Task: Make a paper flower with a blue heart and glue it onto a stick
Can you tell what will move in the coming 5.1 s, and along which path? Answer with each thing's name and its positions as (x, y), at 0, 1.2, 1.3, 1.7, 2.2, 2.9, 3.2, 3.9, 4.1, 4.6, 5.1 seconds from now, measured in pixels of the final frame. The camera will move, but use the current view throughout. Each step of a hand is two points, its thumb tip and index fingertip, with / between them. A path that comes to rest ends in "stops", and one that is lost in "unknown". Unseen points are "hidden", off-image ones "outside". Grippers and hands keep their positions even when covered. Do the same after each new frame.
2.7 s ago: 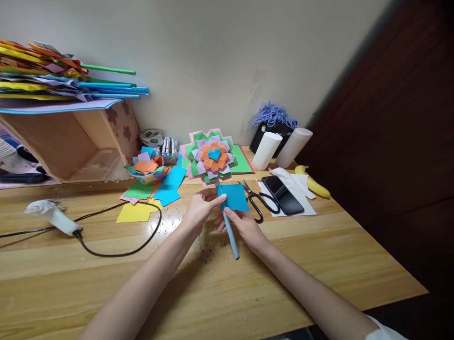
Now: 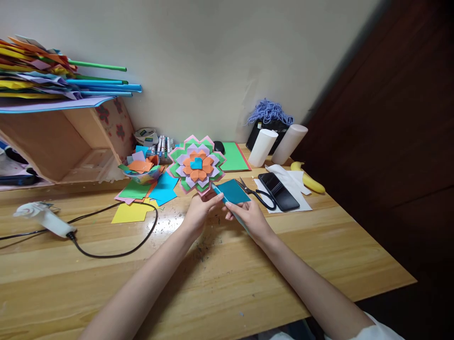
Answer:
layered paper flower on a light blue stick: (198, 169) (201, 163) (201, 162) (204, 162) (201, 162) (205, 160) (204, 160) (204, 161) (206, 162) stops
small blue paper square: (232, 192) (219, 203) (220, 203) (222, 201) (214, 202) (214, 200) stops
left hand: (225, 193)/(225, 192) (219, 195)/(213, 192) (219, 195)/(213, 191) (216, 191)/(220, 191) (219, 190)/(215, 195) (220, 190)/(217, 193) (219, 189)/(217, 187) (219, 188)/(214, 188) (221, 189)/(215, 189) (221, 191)/(215, 192) (221, 191)/(220, 191)
right hand: (226, 202)/(225, 200) (228, 206)/(224, 197) (228, 207)/(224, 197) (231, 205)/(225, 196) (226, 210)/(223, 197) (227, 202)/(224, 196) (225, 203)/(225, 196) (231, 196)/(225, 196) (234, 194)/(226, 199) (226, 200)/(229, 205) (226, 200)/(227, 204)

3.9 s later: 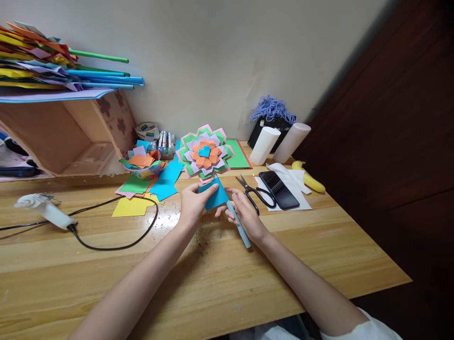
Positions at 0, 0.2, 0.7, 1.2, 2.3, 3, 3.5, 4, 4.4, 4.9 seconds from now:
layered paper flower on a light blue stick: (205, 157) (208, 158) (208, 160) (210, 160) (211, 162) (211, 163) (203, 161) (203, 162) (214, 162) (221, 159)
small blue paper square: (215, 195) (216, 196) (215, 197) (216, 195) (216, 197) (226, 195) (215, 193) (214, 192) (222, 202) (221, 198)
left hand: (220, 184)/(215, 184) (222, 186)/(216, 185) (222, 188)/(216, 188) (222, 187)/(221, 187) (222, 186)/(218, 190) (224, 187)/(226, 188) (214, 181)/(216, 181) (217, 185)/(217, 183) (228, 191)/(229, 189) (219, 182)/(220, 196)
right hand: (232, 193)/(226, 193) (234, 190)/(226, 196) (227, 196)/(229, 202) (227, 196)/(227, 201) (226, 198)/(226, 202) (229, 198)/(223, 206) (221, 205)/(212, 207) (221, 204)/(217, 211) (225, 199)/(225, 212) (228, 197)/(230, 209)

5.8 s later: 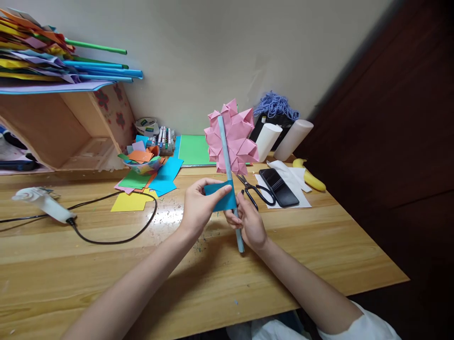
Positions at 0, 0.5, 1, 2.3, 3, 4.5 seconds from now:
layered paper flower on a light blue stick: (229, 148) (228, 146) (222, 146) (202, 151) (210, 149) (215, 149)
small blue paper square: (221, 196) (220, 196) (217, 191) (211, 194) (221, 188) (226, 191)
left hand: (232, 186)/(225, 184) (232, 188)/(227, 190) (227, 183)/(223, 185) (222, 180)/(210, 186) (223, 183)/(224, 177) (229, 188)/(226, 179)
right hand: (237, 192)/(235, 215) (231, 201)/(223, 207) (229, 196)/(230, 205) (217, 204)/(217, 208) (225, 200)/(229, 209) (229, 202)/(224, 191)

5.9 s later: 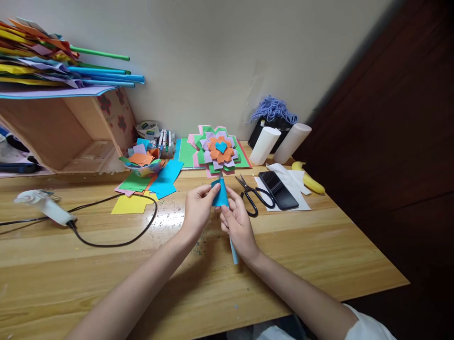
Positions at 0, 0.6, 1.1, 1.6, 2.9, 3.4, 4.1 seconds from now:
left hand: (223, 185)/(219, 200) (221, 183)/(218, 186) (221, 181)/(216, 185) (222, 181)/(216, 183) (228, 188)/(225, 184) (228, 186)/(227, 184) (219, 190)/(222, 190)
right hand: (223, 204)/(225, 188) (222, 199)/(221, 203) (228, 196)/(227, 208) (229, 195)/(223, 207) (224, 199)/(219, 212) (224, 198)/(220, 213) (222, 202)/(220, 221)

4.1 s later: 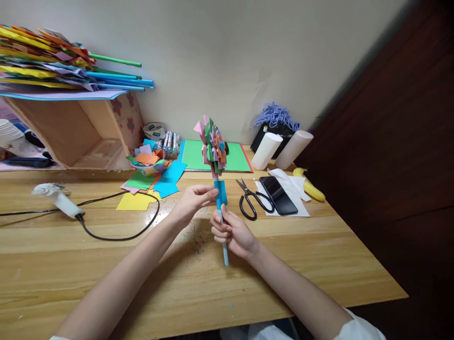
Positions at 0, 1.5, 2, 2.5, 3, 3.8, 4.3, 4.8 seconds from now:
layered paper flower on a light blue stick: (214, 152) outside outside outside outside outside outside outside
small blue paper square: (221, 194) outside outside outside outside outside outside outside
white hot glue gun: (57, 197) (51, 198) (26, 225) (14, 230) (14, 230) (10, 237) (6, 242) (12, 244)
left hand: (218, 192)/(221, 193) outside outside outside outside outside outside outside
right hand: (221, 203)/(218, 222) (53, 213)/(63, 214) (40, 231)/(63, 239) (35, 236)/(58, 243) (39, 233)/(62, 239) (43, 239)/(70, 245) (46, 242)/(70, 247) (49, 242)/(69, 246)

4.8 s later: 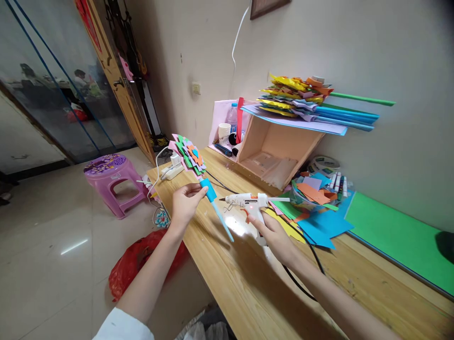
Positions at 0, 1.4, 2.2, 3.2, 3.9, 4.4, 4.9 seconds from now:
layered paper flower on a light blue stick: (190, 160) (291, 161) (290, 174) (291, 171) (289, 171) stops
small blue paper square: (209, 190) (314, 204) (308, 219) (304, 221) stops
white hot glue gun: (250, 205) (259, 188) stops
left hand: (209, 188)/(202, 187) (311, 202)/(307, 200) (307, 213)/(307, 214) (307, 215)/(305, 216) (308, 216)/(303, 210) stops
right hand: (250, 213)/(249, 221) (332, 256)/(315, 259) (316, 267)/(299, 262) (317, 267)/(297, 272) stops

